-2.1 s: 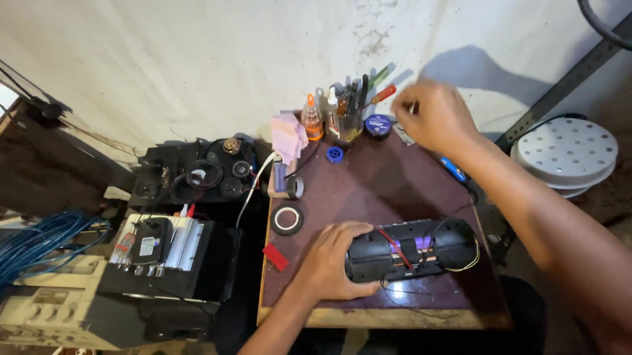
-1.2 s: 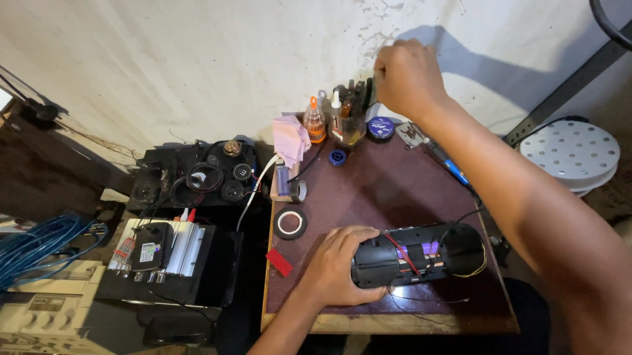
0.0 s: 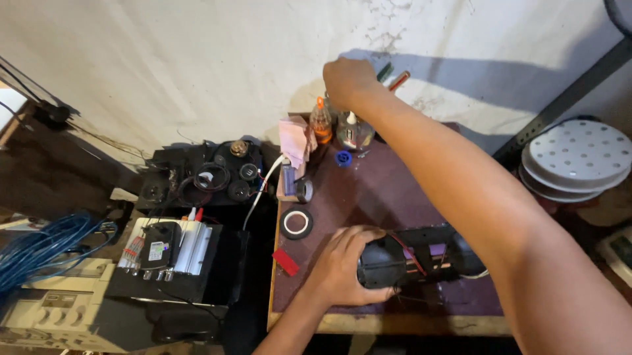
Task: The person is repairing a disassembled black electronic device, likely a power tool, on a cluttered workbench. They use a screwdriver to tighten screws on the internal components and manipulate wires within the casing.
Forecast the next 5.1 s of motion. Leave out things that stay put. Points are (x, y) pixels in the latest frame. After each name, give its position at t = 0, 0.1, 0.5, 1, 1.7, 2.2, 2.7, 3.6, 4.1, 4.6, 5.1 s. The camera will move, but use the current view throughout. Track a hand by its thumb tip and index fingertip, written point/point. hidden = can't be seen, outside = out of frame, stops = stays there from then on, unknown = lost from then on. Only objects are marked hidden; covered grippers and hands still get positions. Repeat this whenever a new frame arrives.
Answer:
screwdriver with clear and red handle: hidden hidden (344, 80) (378, 74) (456, 222) (460, 223) (447, 246) (436, 252) stops
right hand: (344, 89)/(341, 91) (345, 89)/(343, 90) (337, 75)/(364, 83) (398, 55)/(405, 58) (486, 214)/(479, 206) (472, 224)/(466, 212) (428, 228)/(457, 224) (431, 234)/(436, 232) (440, 236)/(427, 225) (434, 231)/(434, 228) (430, 230)/(432, 225)

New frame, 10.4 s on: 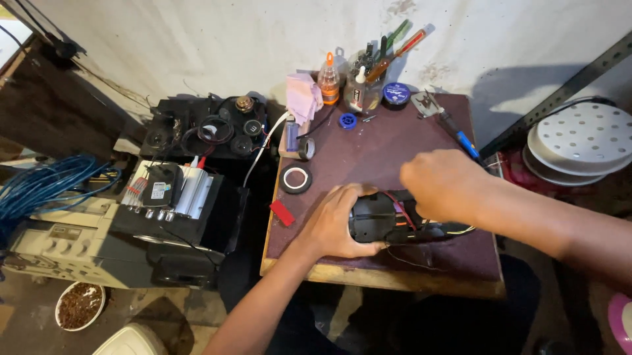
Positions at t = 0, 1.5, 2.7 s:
right hand: (423, 200)/(425, 192) (414, 198)/(420, 193) (367, 163)/(370, 163)

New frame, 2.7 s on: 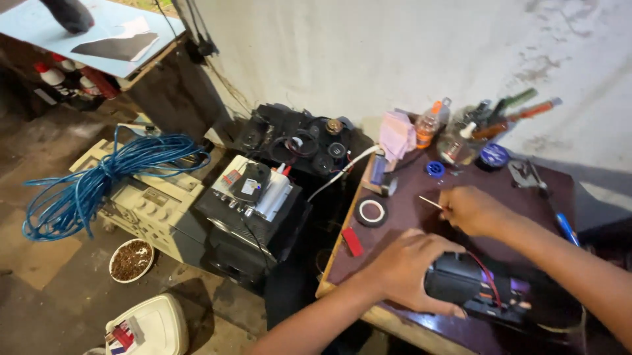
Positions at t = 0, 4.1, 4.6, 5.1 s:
right hand: (444, 214)/(448, 215) (303, 122)/(304, 124) (300, 123)/(301, 125) (292, 118)/(296, 118)

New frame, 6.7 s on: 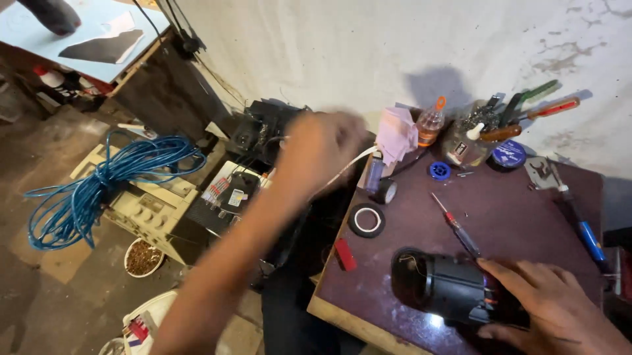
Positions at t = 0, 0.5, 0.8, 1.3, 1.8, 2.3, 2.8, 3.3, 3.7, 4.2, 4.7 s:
black cylindrical speaker casing: (479, 295) (479, 295) (479, 295) (479, 296) (482, 299) (494, 308) (507, 307) (507, 307) (508, 305) (497, 304) (506, 307)
small dark screw: hidden hidden hidden hidden hidden hidden (538, 271) (545, 277) (546, 286) (521, 278) (567, 279)
left hand: (349, 138)/(359, 135) (274, 114)/(277, 115) (278, 123)/(281, 125) (283, 123)/(284, 126) (300, 100)/(291, 95) (515, 228)/(507, 233) (546, 274)/(535, 264) (544, 275)/(541, 272) (454, 336)/(480, 258) (452, 322)/(475, 268) (456, 325)/(469, 269)
right hand: (482, 332)/(478, 258) (481, 333)/(474, 257) (479, 332)/(474, 256) (477, 332)/(471, 257) (477, 335)/(472, 259) (494, 341)/(493, 267) (530, 279)/(541, 262) (543, 284)/(546, 277) (553, 289)/(562, 289) (529, 281)/(530, 271) (584, 276)/(584, 271)

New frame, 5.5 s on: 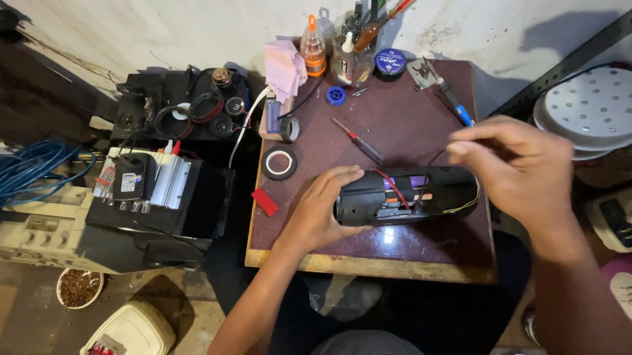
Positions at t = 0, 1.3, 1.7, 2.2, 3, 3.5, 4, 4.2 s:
black cylindrical speaker casing: (407, 196) (405, 217) (408, 224) (408, 226) (407, 226) (405, 225) (407, 232) (407, 233)
left hand: (370, 228)/(362, 173) (348, 246)/(366, 219) (344, 238)/(368, 233) (347, 238)/(368, 234) (346, 242)/(368, 236) (365, 254)/(361, 192) (410, 253)/(399, 199) (409, 249)/(396, 198)
right hand: (451, 142)/(451, 139) (481, 193)/(482, 191) (476, 207)/(477, 207) (474, 211)/(480, 209) (472, 212)/(473, 213) (472, 216)/(471, 218) (471, 232)/(474, 232) (471, 230)/(473, 231)

